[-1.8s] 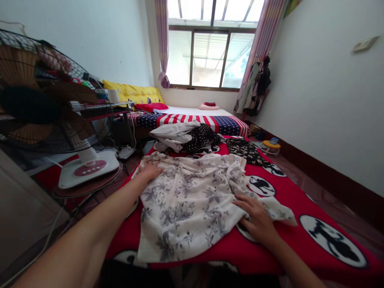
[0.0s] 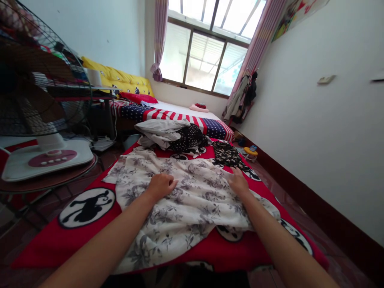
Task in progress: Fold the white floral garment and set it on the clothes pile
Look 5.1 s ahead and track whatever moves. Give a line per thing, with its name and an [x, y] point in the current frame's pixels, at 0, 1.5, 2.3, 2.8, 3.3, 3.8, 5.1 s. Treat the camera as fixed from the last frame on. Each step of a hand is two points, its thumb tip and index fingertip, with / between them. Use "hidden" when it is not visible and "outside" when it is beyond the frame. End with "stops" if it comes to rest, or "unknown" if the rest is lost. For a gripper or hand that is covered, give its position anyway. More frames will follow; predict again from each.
white floral garment: [185, 202] [186, 197] [184, 217] [194, 188] [198, 187] [210, 189] [194, 194]
left hand: [177, 181]/[171, 186] [173, 197]/[181, 192] [161, 182]/[161, 181] [156, 159]/[160, 152] [132, 163]/[136, 159] [151, 182]/[155, 180] [132, 178]/[135, 173]
right hand: [229, 179]/[228, 172] [211, 172]/[215, 170] [246, 193]/[250, 193] [180, 220]/[179, 205] [199, 175]/[200, 174] [219, 182]/[221, 181] [166, 202]/[162, 203]

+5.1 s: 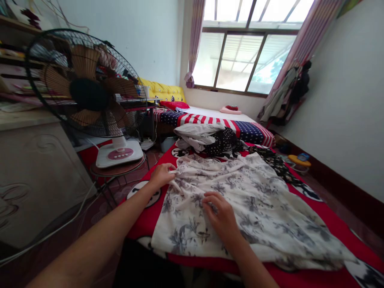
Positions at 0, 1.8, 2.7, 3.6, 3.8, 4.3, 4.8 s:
white floral garment: [234, 202] [226, 197] [225, 200] stops
left hand: [174, 176]/[176, 173] [203, 163]/[201, 152] unknown
right hand: [208, 204]/[204, 204] [220, 202]/[217, 202] [305, 209]/[308, 212] unknown

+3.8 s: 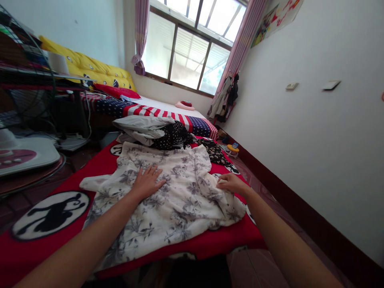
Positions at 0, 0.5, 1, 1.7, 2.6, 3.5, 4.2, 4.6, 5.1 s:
white floral garment: [169, 194] [171, 190] [170, 191] [169, 190] [169, 194] [166, 172] [167, 178] [166, 180] [168, 182]
right hand: [218, 185]/[219, 185] [252, 193]/[252, 191] [228, 197]/[233, 193] [227, 189]/[228, 189] [219, 181]/[221, 173] [210, 186]/[209, 178] unknown

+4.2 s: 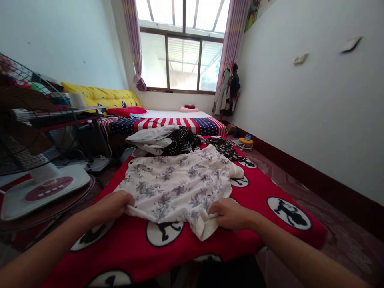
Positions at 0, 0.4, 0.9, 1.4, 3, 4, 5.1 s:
white floral garment: [180, 182] [180, 184] [182, 186] [181, 188] [180, 194] [177, 179] [184, 179]
left hand: [121, 208]/[130, 212] [186, 203]/[189, 198] [214, 213]/[209, 223] [168, 201]/[170, 202] [106, 208]/[111, 206] [192, 193]/[194, 185] unknown

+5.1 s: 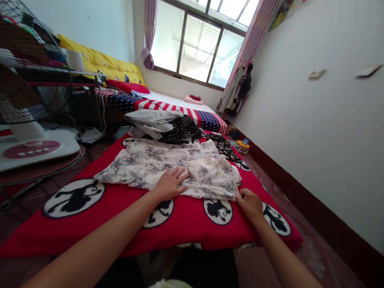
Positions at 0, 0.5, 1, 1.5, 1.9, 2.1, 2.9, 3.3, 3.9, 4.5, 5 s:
white floral garment: [179, 168] [179, 168] [180, 168] [178, 171] [177, 179] [173, 180] [174, 178] [171, 180] [175, 179] [180, 179] [182, 180]
right hand: [239, 191]/[240, 195] [203, 179]/[203, 173] [209, 196]/[202, 185] [232, 201]/[222, 195] [226, 205]/[221, 201] [218, 183]/[218, 174] [210, 174]/[210, 166] [201, 174]/[203, 165] [210, 186]/[209, 177] [207, 188]/[207, 178] [207, 188]/[207, 178]

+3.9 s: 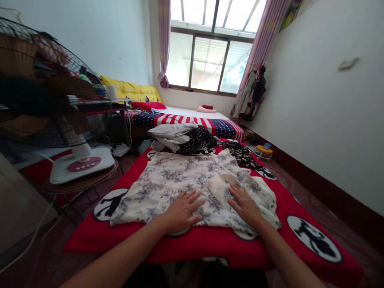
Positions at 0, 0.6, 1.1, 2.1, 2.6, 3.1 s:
white floral garment: [195, 189] [200, 189] [203, 191] [192, 180] [189, 178] [195, 186]
left hand: [201, 219]/[206, 201] [132, 220]/[144, 201] [153, 200]/[158, 195] [215, 187]/[220, 181] [212, 183]/[216, 179] [179, 169]/[191, 159]
right hand: [231, 197]/[229, 187] [228, 199]/[227, 188] [228, 199]/[227, 188] [226, 152]/[225, 147] [225, 148]/[228, 150] [239, 192]/[235, 182]

